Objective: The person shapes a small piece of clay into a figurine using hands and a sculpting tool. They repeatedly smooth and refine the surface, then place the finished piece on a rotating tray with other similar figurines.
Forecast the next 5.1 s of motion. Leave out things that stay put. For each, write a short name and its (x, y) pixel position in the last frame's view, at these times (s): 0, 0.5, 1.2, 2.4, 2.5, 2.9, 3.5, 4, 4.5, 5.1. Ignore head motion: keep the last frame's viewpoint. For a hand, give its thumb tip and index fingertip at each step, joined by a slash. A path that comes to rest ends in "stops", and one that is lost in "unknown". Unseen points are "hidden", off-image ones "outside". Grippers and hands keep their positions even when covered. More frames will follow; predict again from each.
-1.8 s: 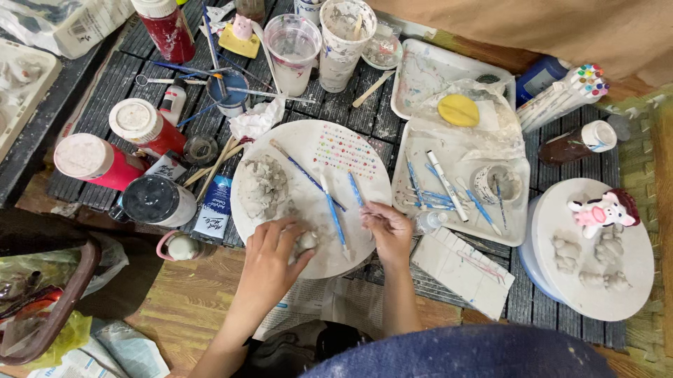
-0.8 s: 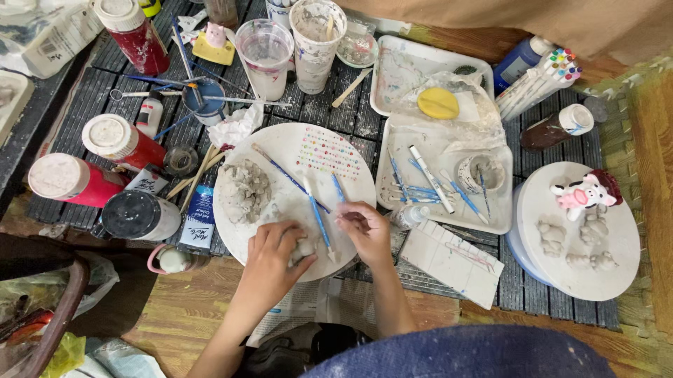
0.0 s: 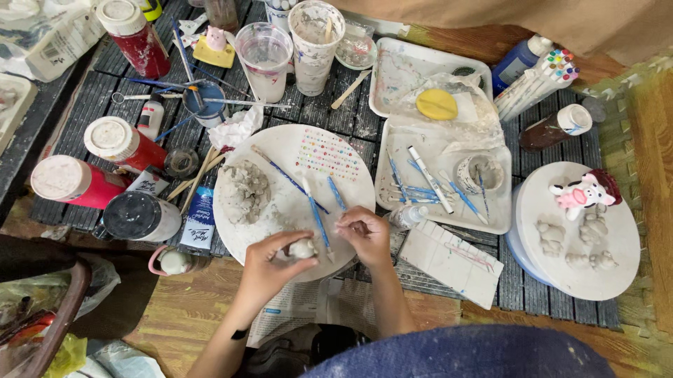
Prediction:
small grey clay figurine: (300, 249) (306, 236) stops
left hand: (316, 263)/(311, 234) (320, 249)/(313, 220) stops
right hand: (339, 227)/(342, 221) (334, 228)/(331, 221) (338, 233)/(338, 227) (341, 242)/(349, 222) (341, 242)/(351, 224) (355, 228)/(348, 225) (348, 232)/(349, 218) (346, 243)/(346, 236) (345, 247)/(344, 238) (340, 234)/(338, 227)

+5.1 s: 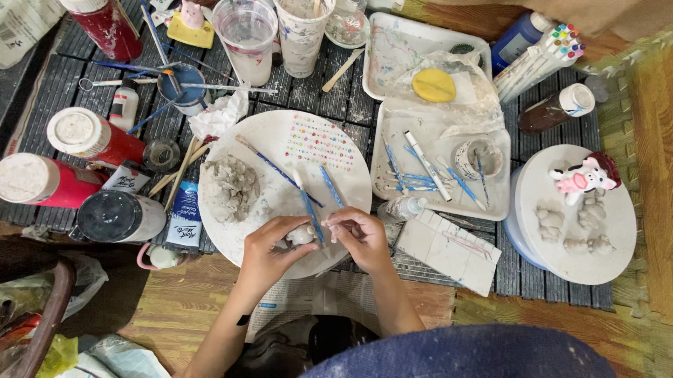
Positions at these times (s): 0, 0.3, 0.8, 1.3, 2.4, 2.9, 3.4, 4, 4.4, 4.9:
right hand: (334, 228)/(331, 221) (333, 230)/(331, 224) (325, 230)/(323, 225) (318, 231)/(315, 226) (327, 233)/(320, 222) (325, 231)/(322, 220) (318, 230)/(316, 226) (323, 236)/(321, 226) (331, 230)/(326, 223) (324, 237)/(318, 222)

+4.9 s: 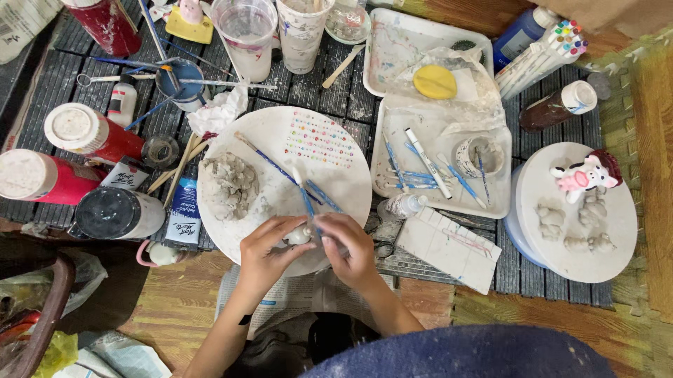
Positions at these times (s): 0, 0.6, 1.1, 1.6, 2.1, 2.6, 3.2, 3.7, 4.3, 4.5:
small grey clay figurine: (299, 235) (301, 243) (299, 241) (303, 241) (303, 241) (300, 241) (297, 236) (288, 232) (270, 237) (272, 241)
left hand: (312, 247)/(304, 217) (313, 261)/(308, 225) (312, 258)/(307, 223) (316, 252)/(307, 223) (316, 251)/(305, 222) (314, 254)/(307, 221) (302, 239)/(293, 220) (301, 236)/(284, 213) (286, 253)/(274, 217) (290, 256)/(279, 220)
right hand: (324, 235)/(318, 220) (316, 243)/(312, 234) (318, 233)/(315, 223) (323, 236)/(321, 229) (327, 231)/(324, 224) (316, 239)/(310, 228) (308, 262)/(308, 231) (322, 249)/(326, 225) (303, 245)/(300, 228) (291, 246)/(287, 231)

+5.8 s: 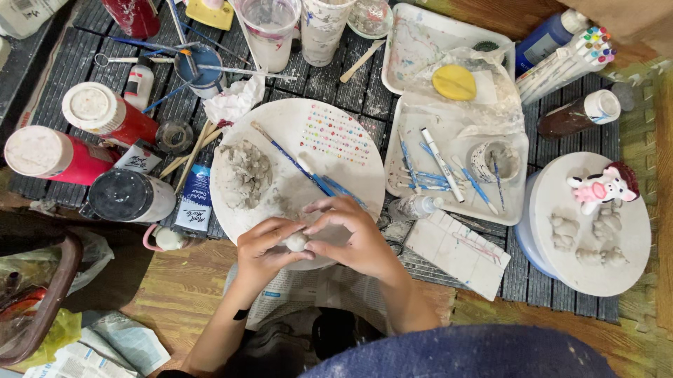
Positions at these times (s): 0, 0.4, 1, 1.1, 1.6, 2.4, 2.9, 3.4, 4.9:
small grey clay figurine: (296, 243) (297, 244) (298, 245) (297, 244) (288, 234) (292, 226) (304, 220) (261, 232) (316, 219)
left hand: (312, 257)/(304, 222) (311, 261)/(305, 225) (311, 267)/(308, 228) (308, 265)/(306, 224) (302, 252)/(296, 213) (311, 237)/(295, 206) (314, 238)/(304, 198) (274, 246)/(253, 208) (310, 226)/(309, 212)
right hand: (310, 247)/(311, 232) (312, 244)/(308, 234) (315, 244)/(313, 236) (315, 238)/(312, 229) (312, 257)/(320, 223) (320, 241)/(324, 220) (336, 218)/(337, 205) (250, 184)/(229, 154) (327, 248)/(327, 222)

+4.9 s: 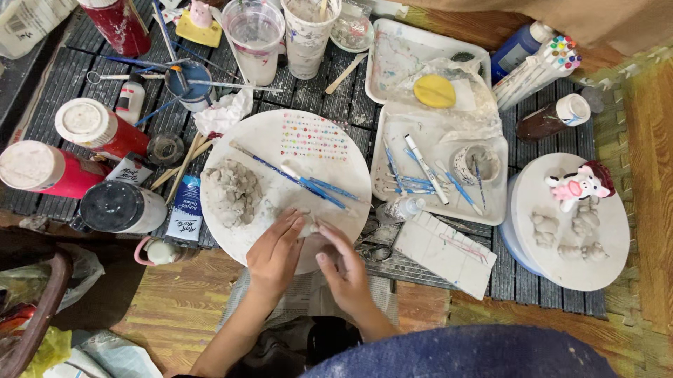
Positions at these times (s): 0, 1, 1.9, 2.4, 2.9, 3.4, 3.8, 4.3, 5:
small grey clay figurine: (307, 226) (314, 239) (305, 241) (303, 240) (301, 240) (298, 240) (301, 241) (308, 242) (298, 233)
thin dark blue paintbrush: (280, 170) (280, 170) (280, 170) (280, 170) (280, 170) (285, 172) (305, 118) (272, 13) (361, 241)
small clear spray bottle: (402, 209) (402, 209) (341, 251) (393, 222) (412, 212) (405, 218) stops
left hand: (302, 233)/(300, 219) (313, 248)/(309, 228) (306, 255)/(304, 228) (306, 253)/(303, 228) (304, 253)/(300, 228) (302, 254)/(296, 229) (305, 255)/(297, 229) (309, 255)/(305, 229) (299, 246)/(293, 219)
right hand: (318, 254)/(318, 229) (315, 254)/(332, 239) (327, 254)/(327, 230) (381, 223)/(403, 201) (395, 213)/(445, 208) (302, 181)/(301, 175) (315, 127)/(316, 119) (264, 2)/(274, 12) (402, 252)/(385, 243)

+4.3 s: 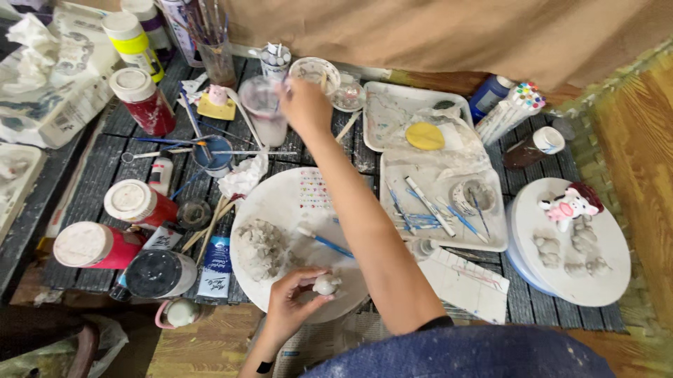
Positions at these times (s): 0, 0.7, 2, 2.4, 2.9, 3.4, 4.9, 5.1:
small grey clay figurine: (327, 283) (317, 275) (320, 277) (316, 274) (313, 272) (309, 271) (320, 264) (319, 264)
thin dark blue paintbrush: (284, 92) (378, 276) (392, 290) (401, 287) (383, 297) (386, 284) (358, 287) (363, 283)
left hand: (329, 296)/(323, 271) (319, 288)/(312, 262) (325, 286)/(316, 263) (321, 286)/(314, 263) (317, 285)/(311, 260) (315, 285)/(305, 261) (329, 279)/(318, 249) (329, 277)/(319, 249)
right hand: (277, 85)/(285, 91) (415, 284)/(398, 277) (410, 290)/(396, 286) (416, 293)/(402, 288) (410, 309)/(395, 302) (411, 295)/(400, 289) (355, 286)/(354, 283) (360, 279)/(359, 279)

